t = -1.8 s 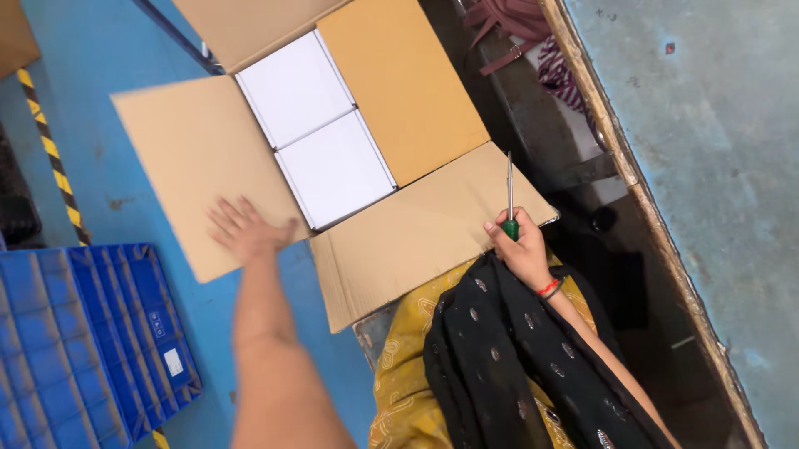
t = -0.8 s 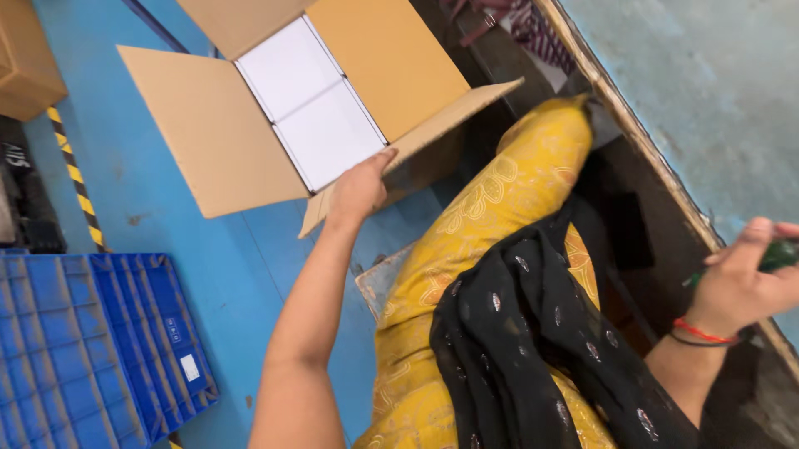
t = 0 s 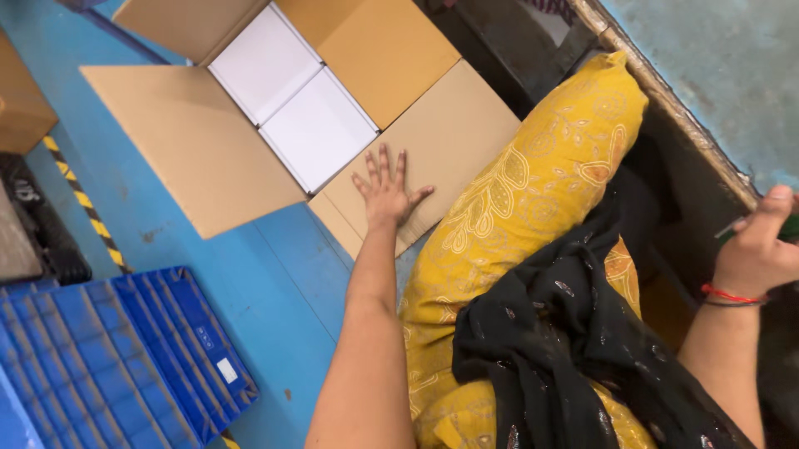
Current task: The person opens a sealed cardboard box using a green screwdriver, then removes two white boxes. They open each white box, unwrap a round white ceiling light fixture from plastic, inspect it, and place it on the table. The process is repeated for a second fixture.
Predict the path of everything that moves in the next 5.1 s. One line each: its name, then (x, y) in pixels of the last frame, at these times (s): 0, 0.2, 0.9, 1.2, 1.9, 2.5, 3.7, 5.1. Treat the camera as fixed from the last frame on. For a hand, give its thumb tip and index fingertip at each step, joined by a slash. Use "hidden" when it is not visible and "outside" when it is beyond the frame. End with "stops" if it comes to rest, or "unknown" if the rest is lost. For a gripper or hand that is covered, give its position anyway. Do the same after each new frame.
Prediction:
large brown cardboard carton: (325, 72) (321, 72) (321, 76) (322, 62) (316, 27) (318, 33) (317, 37) (322, 65)
green-handled screwdriver: (787, 227) (761, 254) outside outside outside (798, 296) outside outside
left hand: (431, 188)/(403, 152) (440, 219)/(422, 177) (435, 201)/(433, 190) (389, 107)/(351, 113) (410, 2)/outside outside outside (412, 165)/(398, 153)
right hand: (779, 203)/(756, 208) outside/(777, 236) outside outside (772, 263)/(785, 267) (780, 267)/(788, 269) (770, 257)/(783, 271) (791, 243)/outside

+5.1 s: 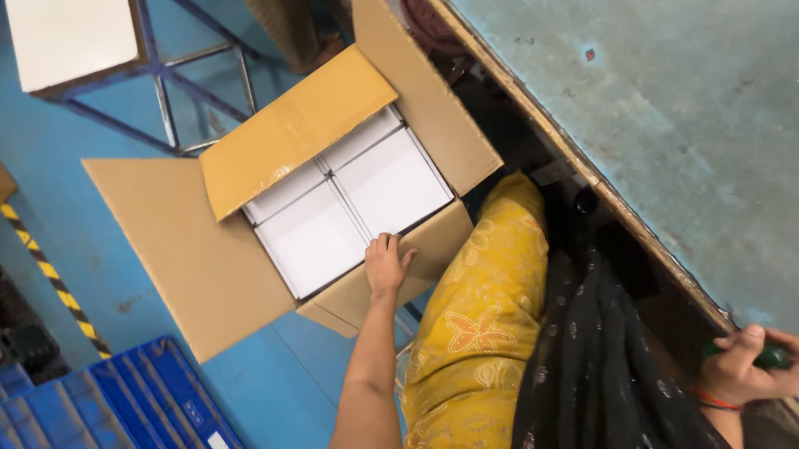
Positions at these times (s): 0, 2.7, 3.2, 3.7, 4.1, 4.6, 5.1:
large brown cardboard carton: (330, 181) (481, 253) stops
green-handled screwdriver: (772, 358) hidden hidden hidden outside stops
small white box: (393, 185) (393, 185) (391, 182) (384, 183) (336, 127) (694, 156) (704, 162)
left hand: (411, 249)/(397, 238) (369, 190)/(342, 215) (358, 172)/(338, 202) (357, 184)/(318, 182) (269, 169)/(253, 121) (597, 135)/(590, 113) (625, 79)/(601, 51)

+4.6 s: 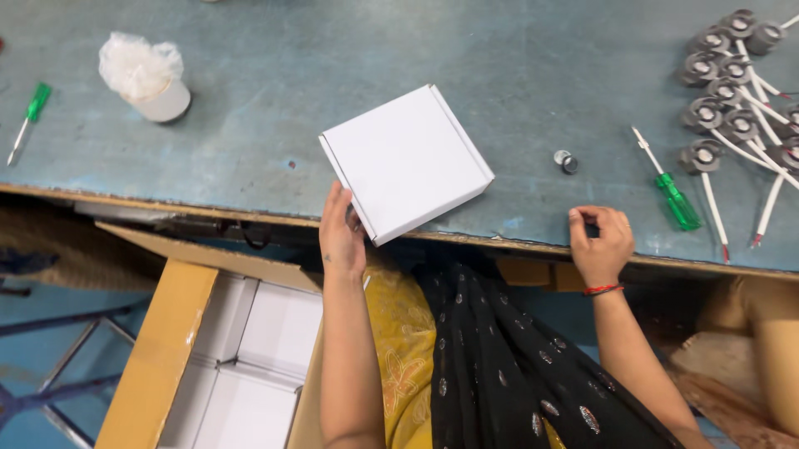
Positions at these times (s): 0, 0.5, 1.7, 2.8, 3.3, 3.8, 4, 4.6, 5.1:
small white box: (406, 162) (420, 157) (420, 187) (428, 198) (432, 187) (434, 180) (435, 179) (437, 173) (441, 166)
left hand: (345, 194)/(342, 181) (333, 154)/(316, 146) (372, 240)/(381, 231) (429, 267)/(415, 247) (429, 262)/(411, 231) (430, 263)/(415, 232) (432, 266)/(416, 232) (388, 207)/(366, 184) (378, 203)/(378, 171)
right hand: (576, 211)/(581, 214) (480, 182)/(506, 153) (449, 260)/(464, 227) (441, 281)/(432, 219) (512, 102)/(510, 82) (453, 72)/(478, 58) (464, 60)/(485, 55) (412, 230)/(397, 209) (410, 221)/(402, 207)

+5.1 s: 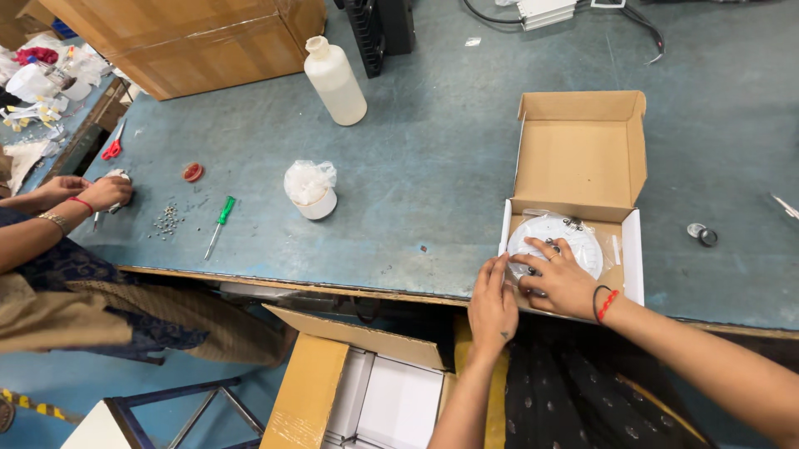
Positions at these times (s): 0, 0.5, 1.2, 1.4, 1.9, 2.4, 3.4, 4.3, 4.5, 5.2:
round white ceiling light: (556, 253) (556, 253) (572, 245) (556, 225) (581, 234) (600, 248) (603, 229) (601, 238) (597, 243) (613, 221)
clear plastic bag: (556, 249) (556, 249) (570, 240) (554, 223) (578, 230) (592, 244) (602, 229) (599, 235) (597, 235) (612, 209)
left hand: (506, 283)/(504, 253) (505, 281)/(504, 251) (507, 279)/(505, 253) (506, 280)/(505, 253) (589, 258)/(568, 196) (600, 274)/(582, 240) (603, 227)/(590, 225) (602, 208)/(583, 222) (599, 199)/(577, 211) (602, 218)/(589, 205)
right hand: (533, 299)/(524, 285) (549, 300)/(531, 286) (566, 290)/(551, 287) (568, 241)/(548, 228) (577, 238)/(578, 226) (601, 262)/(600, 235) (609, 218)/(599, 215) (601, 229)/(595, 221) (614, 225)/(593, 226) (635, 201)/(613, 201)

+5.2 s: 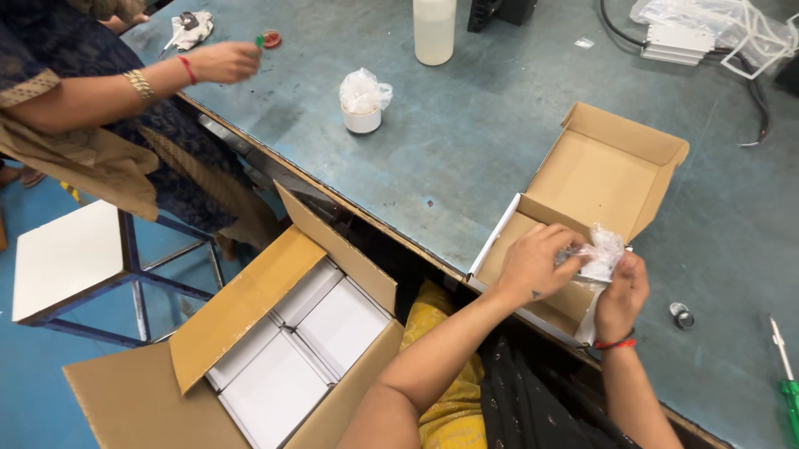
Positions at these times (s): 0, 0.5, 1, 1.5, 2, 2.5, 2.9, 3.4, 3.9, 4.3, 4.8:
round white ceiling light: (593, 264) (594, 272) (591, 286) (578, 306) (564, 295) (537, 287) (574, 257) (632, 282) (610, 306) (571, 298) (576, 305)
clear plastic bag: (599, 254) (597, 262) (591, 277) (579, 289) (557, 286) (524, 277) (588, 248) (512, 264) (525, 243) hidden hidden
left hand: (585, 256)/(581, 240) (577, 229)/(569, 241) (578, 234)/(581, 249) (560, 227)/(560, 243) (611, 245)/(603, 252) (590, 269)/(582, 256) (503, 229)/(507, 236) (489, 281)/(499, 265) (535, 295)/(537, 269) (488, 260)/(522, 261) (511, 294)/(524, 273)
right hand: (629, 263)/(611, 254) (642, 260)/(652, 261) (579, 294)/(600, 258) (608, 322)/(618, 319) (601, 304)/(593, 286) (541, 297)/(541, 279) (586, 295)/(596, 263) (644, 324)/(648, 291) (635, 323)/(662, 302) (672, 333)/(626, 297) (694, 348)/(633, 308)

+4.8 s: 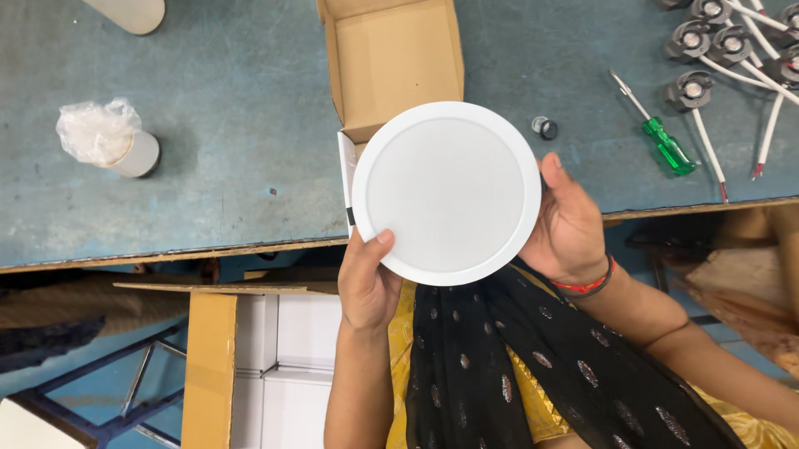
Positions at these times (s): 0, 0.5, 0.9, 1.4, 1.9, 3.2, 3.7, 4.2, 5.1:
round white ceiling light: (446, 193) (439, 193) (439, 192) (374, 163) (440, 171) (457, 130) (378, 129) (390, 142) (451, 184)
left hand: (383, 233)/(391, 193) (381, 236)/(384, 201) (383, 238)/(385, 203) (314, 208)/(332, 173) (386, 195)/(376, 158) (466, 169)/(397, 127) (318, 164)/(308, 126) (337, 192)/(322, 157) (412, 257)/(388, 178)
right hand: (557, 158)/(492, 158) (500, 250)/(499, 160) (509, 252)/(503, 163) (550, 139)/(489, 132) (515, 129)/(489, 113) (406, 142)/(393, 131) (385, 194)/(377, 99) (416, 73)/(420, 72) (533, 197)/(498, 178)

